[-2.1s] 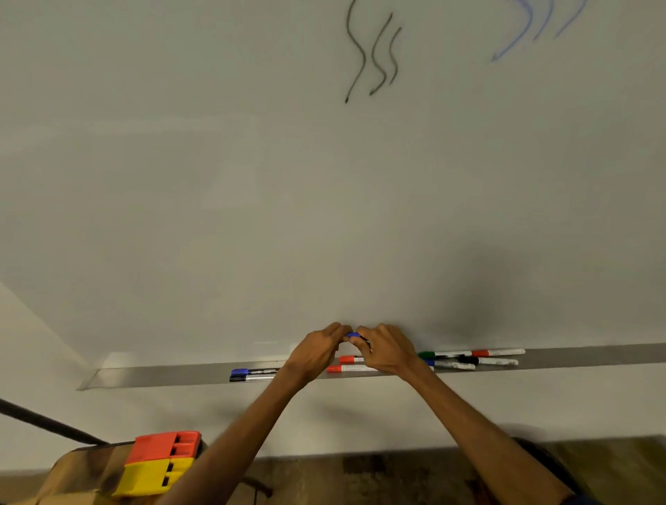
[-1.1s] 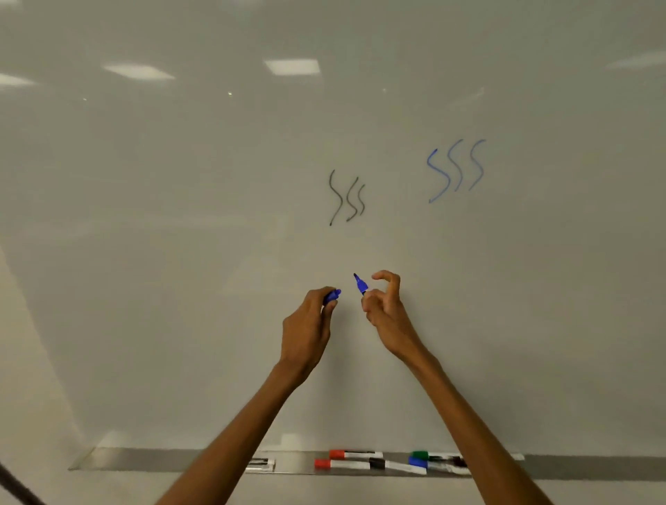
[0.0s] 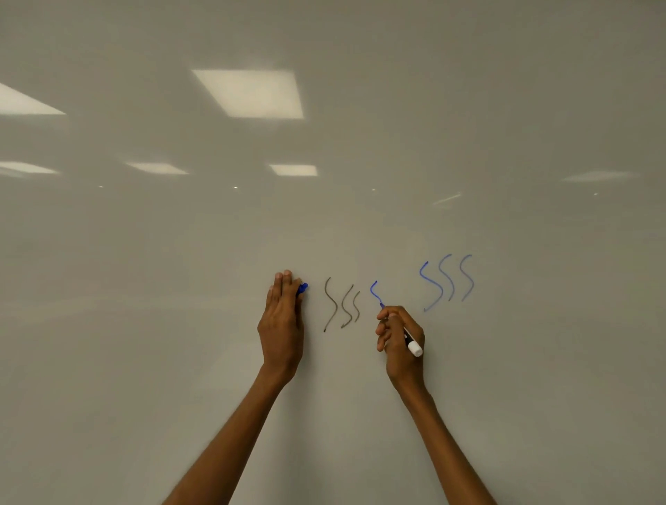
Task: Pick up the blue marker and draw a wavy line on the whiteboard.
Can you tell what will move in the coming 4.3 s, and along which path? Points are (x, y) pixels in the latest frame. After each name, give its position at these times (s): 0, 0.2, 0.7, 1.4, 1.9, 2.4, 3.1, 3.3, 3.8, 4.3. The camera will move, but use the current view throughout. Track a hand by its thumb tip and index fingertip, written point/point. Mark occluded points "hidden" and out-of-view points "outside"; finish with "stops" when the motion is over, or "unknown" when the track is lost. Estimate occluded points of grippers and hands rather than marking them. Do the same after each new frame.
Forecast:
blue marker: (404, 334) (405, 336) (415, 339) (414, 366) (360, 471) (353, 488) outside outside outside outside
blue marker cap: (303, 287) (303, 288) (304, 289) (311, 331) (307, 470) (315, 495) outside outside outside outside
left hand: (296, 300)/(294, 279) (299, 298)/(295, 280) (300, 300)/(296, 283) (309, 341)/(311, 324) (312, 482)/(308, 459) (318, 503)/(323, 484) outside/(336, 501) outside/(337, 502) outside/(290, 499) outside
right hand: (392, 317)/(378, 324) (393, 318)/(379, 326) (400, 323)/(387, 329) (403, 351)/(400, 346) (343, 467)/(337, 466) (340, 484)/(333, 486) (350, 503)/(343, 504) outside outside outside

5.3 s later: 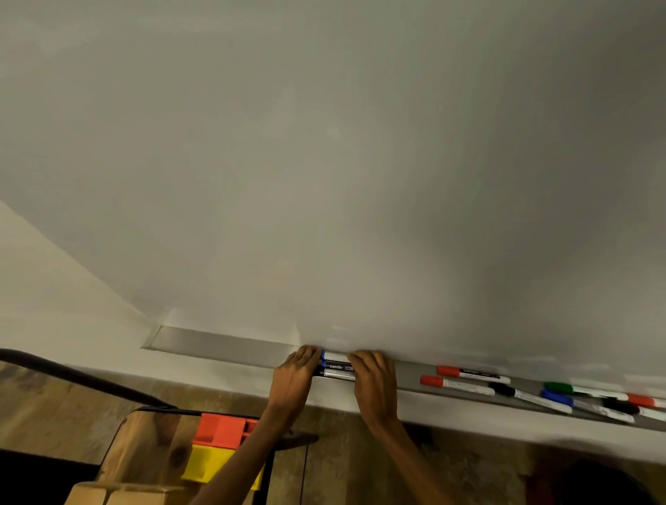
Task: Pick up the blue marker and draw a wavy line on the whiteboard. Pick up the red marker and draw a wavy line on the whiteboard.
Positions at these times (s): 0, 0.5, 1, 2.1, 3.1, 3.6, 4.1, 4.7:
red marker with white barrel: (458, 385) (458, 385) (447, 383) (516, 385) outside hidden outside outside
red marker cap: (432, 381) (432, 381) (431, 380) (497, 376) (644, 244) outside outside outside
left hand: (317, 384)/(319, 359) (327, 384)/(333, 365) (423, 370)/(427, 357) (484, 381)/(496, 367) outside unknown
right hand: (354, 386)/(350, 362) (361, 382)/(359, 361) (444, 395)/(448, 376) (524, 395)/(506, 373) outside unknown

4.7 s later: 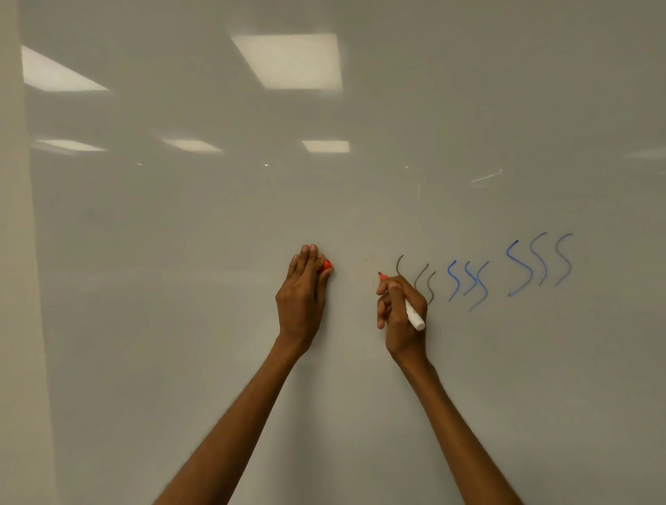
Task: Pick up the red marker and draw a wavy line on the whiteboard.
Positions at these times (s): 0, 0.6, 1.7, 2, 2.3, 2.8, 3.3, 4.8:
red marker with white barrel: (407, 307) (370, 299) (384, 428) (381, 449) (409, 484) outside outside hidden
red marker cap: (327, 266) (324, 269) (326, 431) (341, 455) (369, 486) outside outside hidden
left hand: (327, 271)/(315, 253) (322, 277)/(314, 253) (332, 434)/(336, 425) (347, 460)/(351, 452) (367, 487)/(374, 484) outside outside outside
right hand: (396, 284)/(383, 298) (357, 277)/(346, 293) (368, 426)/(364, 423) (370, 447)/(364, 447) (393, 477)/(385, 479) outside outside outside

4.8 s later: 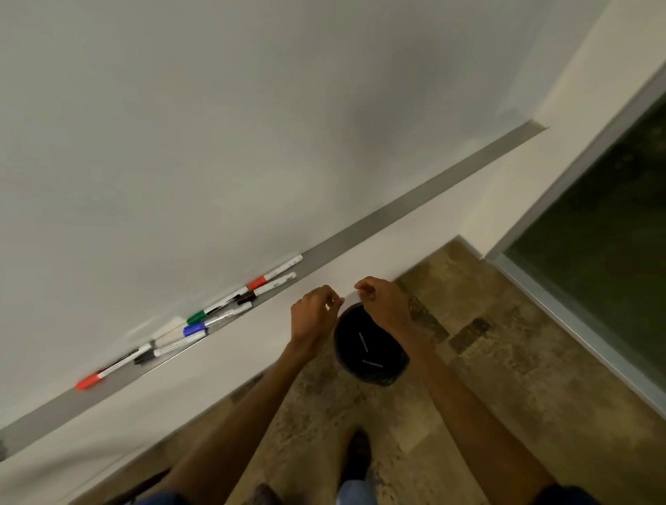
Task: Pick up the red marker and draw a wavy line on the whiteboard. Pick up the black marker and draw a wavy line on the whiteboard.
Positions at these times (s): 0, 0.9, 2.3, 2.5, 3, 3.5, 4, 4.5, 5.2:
red marker with black label: (114, 367) (112, 364) (56, 385) (48, 391) outside outside hidden hidden hidden
red marker cap: (88, 382) hidden (33, 396) (22, 404) outside outside hidden hidden hidden
left hand: (342, 298)/(336, 303) (76, 387)/(82, 367) (6, 419)/(24, 399) outside/(7, 408) outside unknown
right hand: (362, 290)/(357, 288) (116, 365)/(111, 354) (15, 403)/(40, 392) (9, 410)/(37, 393) outside outside unknown

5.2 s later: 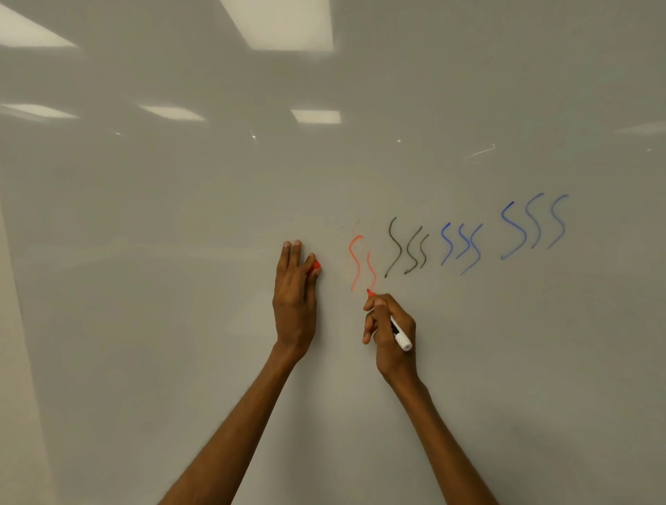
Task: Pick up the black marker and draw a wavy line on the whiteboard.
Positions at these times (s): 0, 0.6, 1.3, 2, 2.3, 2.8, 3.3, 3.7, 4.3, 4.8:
red marker with black label: (393, 326) (400, 342) (380, 454) (369, 462) (365, 483) outside outside outside outside outside
red marker cap: (315, 267) (315, 268) (319, 444) (334, 469) (334, 492) outside outside outside outside outside
left hand: (318, 272)/(311, 255) (315, 273)/(308, 255) (325, 455)/(322, 438) (334, 470)/(339, 478) (334, 493)/(331, 500) outside outside outside outside outside
right hand: (382, 301)/(367, 313) (387, 319)/(373, 319) (354, 447)/(355, 440) (345, 458)/(343, 463) (342, 478)/(340, 486) outside outside outside outside outside

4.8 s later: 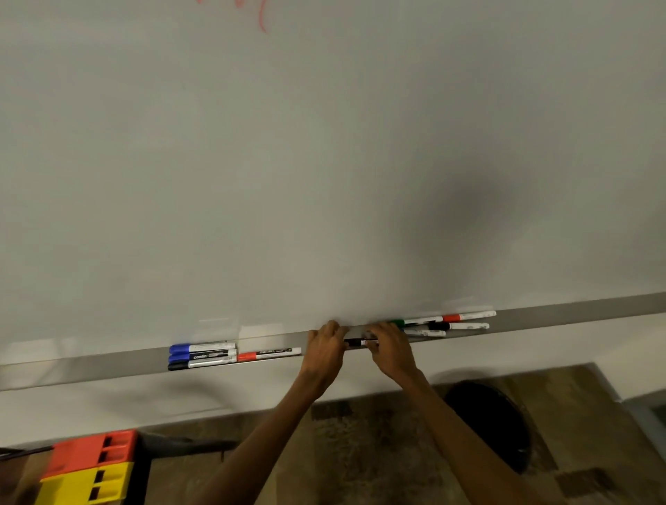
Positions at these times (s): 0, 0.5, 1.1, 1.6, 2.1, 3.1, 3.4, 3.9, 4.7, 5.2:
black marker: (366, 343) (361, 344) (368, 328) (390, 278) (269, 105) (191, 26) (212, 26) outside (266, 196) (287, 246)
black marker cap: (353, 343) (353, 343) (353, 325) (323, 276) (135, 51) outside outside outside (156, 211) (237, 263)
left hand: (342, 342)/(346, 330) (353, 343)/(354, 343) (338, 330)/(352, 322) (325, 281)/(326, 263) (145, 60)/(124, 25) outside outside outside (171, 221)/(164, 202) (244, 270)/(247, 252)
right hand: (368, 344)/(368, 332) (365, 342)/(363, 341) (356, 328)/(362, 333) (380, 269)/(378, 276) (275, 100)/(245, 66) outside outside outside (216, 200)/(216, 192) (258, 253)/(253, 254)

